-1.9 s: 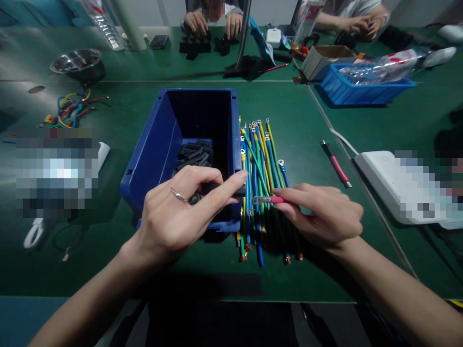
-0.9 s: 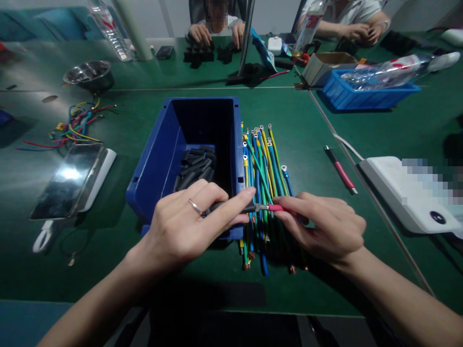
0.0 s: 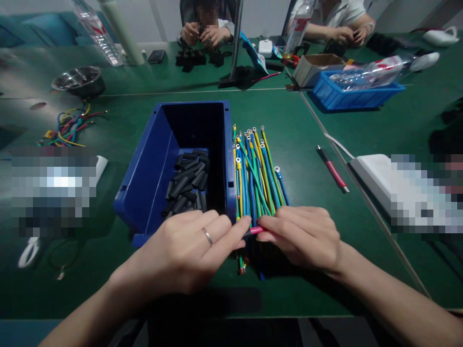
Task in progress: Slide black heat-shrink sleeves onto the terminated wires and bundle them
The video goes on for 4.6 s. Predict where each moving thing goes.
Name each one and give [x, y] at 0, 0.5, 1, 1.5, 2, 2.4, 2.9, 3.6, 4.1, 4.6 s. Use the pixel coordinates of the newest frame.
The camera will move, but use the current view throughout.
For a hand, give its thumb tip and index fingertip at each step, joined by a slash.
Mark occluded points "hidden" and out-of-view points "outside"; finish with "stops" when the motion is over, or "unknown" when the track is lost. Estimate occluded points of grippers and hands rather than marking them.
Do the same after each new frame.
red wire with metal terminal: [258, 230] [269, 231] [277, 222] [277, 223] [268, 228] [269, 229] [269, 231] [268, 228] [265, 222] [263, 226]
left hand: [236, 244]/[248, 222] [259, 277]/[249, 215] [227, 219]/[224, 233] [229, 227]/[227, 246] [228, 226]/[226, 246] [227, 229]/[224, 247] [226, 228]/[222, 249] [225, 233]/[223, 249] [222, 226]/[224, 240] [225, 227]/[228, 241]
right hand: [260, 235]/[258, 227] [265, 242]/[258, 220] [277, 218]/[263, 209] [267, 226]/[259, 210] [259, 232]/[255, 213] [258, 233]/[256, 216] [262, 239]/[253, 214] [293, 232]/[262, 219] [286, 218]/[259, 213] [270, 227]/[249, 217]

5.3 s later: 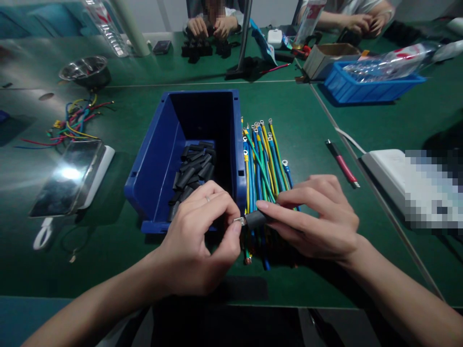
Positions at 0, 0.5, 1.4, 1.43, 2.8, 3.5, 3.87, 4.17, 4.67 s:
red wire with metal terminal: [271, 217] [278, 212] [284, 208] [285, 208] [276, 203] [293, 229] [290, 237] [289, 228] [280, 235]
black heat-shrink sleeve: [256, 220] [256, 220] [261, 212] [262, 211] [259, 208] [274, 232] [277, 243] [275, 233] [259, 239]
left hand: [234, 218]/[234, 233] [231, 215]/[230, 237] [229, 202]/[231, 226] [229, 201]/[232, 227] [257, 222]/[258, 201] [251, 259]/[259, 267] [264, 267]/[269, 278] [259, 249]/[262, 262] [251, 240]/[243, 265]
right hand: [270, 216]/[258, 208] [273, 228]/[266, 205] [282, 201]/[284, 207] [282, 200]/[285, 207] [275, 184]/[286, 203] [291, 208]/[290, 221] [298, 211]/[295, 230] [292, 205]/[292, 227] [266, 243]/[273, 238]

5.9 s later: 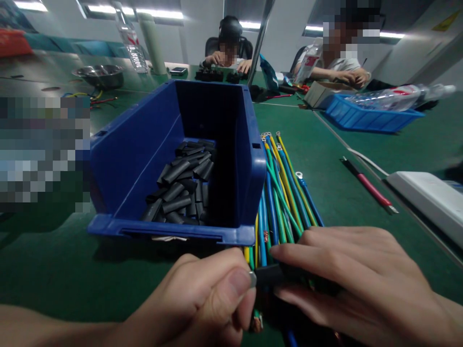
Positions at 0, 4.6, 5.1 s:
red wire with metal terminal: [304, 277] [361, 170] [374, 183]
black heat-shrink sleeve: [273, 276] [352, 161] [359, 166]
right hand: [287, 276]/[275, 260] [358, 171]/[359, 172] [388, 153]/[387, 157]

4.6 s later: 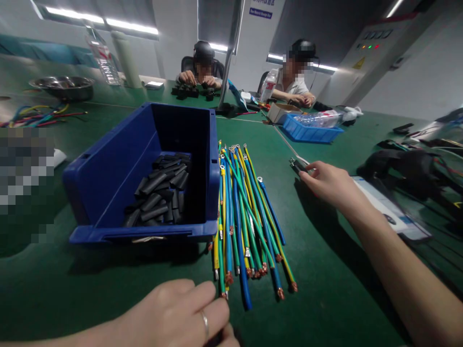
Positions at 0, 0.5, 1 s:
black rectangular block: hidden [216, 290] [224, 324]
right hand: [302, 174]/[304, 174] [310, 162]/[313, 164] [244, 308]/[268, 313]

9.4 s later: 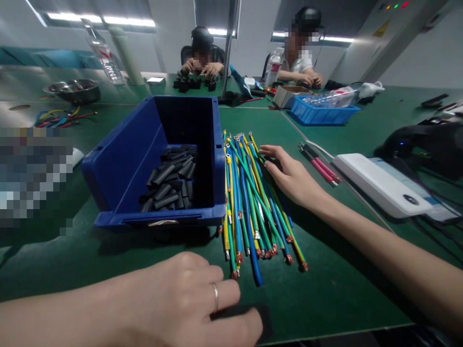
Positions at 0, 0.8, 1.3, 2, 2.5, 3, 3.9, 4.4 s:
black rectangular block: [257, 323] hidden hidden [251, 315] [252, 316] [253, 315] [248, 320] [245, 327]
short blue wire with ring terminal: [283, 209] [283, 209] [283, 209] [283, 202] [283, 203] [279, 198] [280, 196] [284, 199]
left hand: [228, 345]/[252, 327] [235, 337]/[244, 337] unknown
right hand: [265, 163]/[259, 150] [256, 171]/[248, 159] [258, 170]/[251, 161] [269, 171]/[282, 180] [268, 176]/[276, 182] [270, 174]/[272, 175] stops

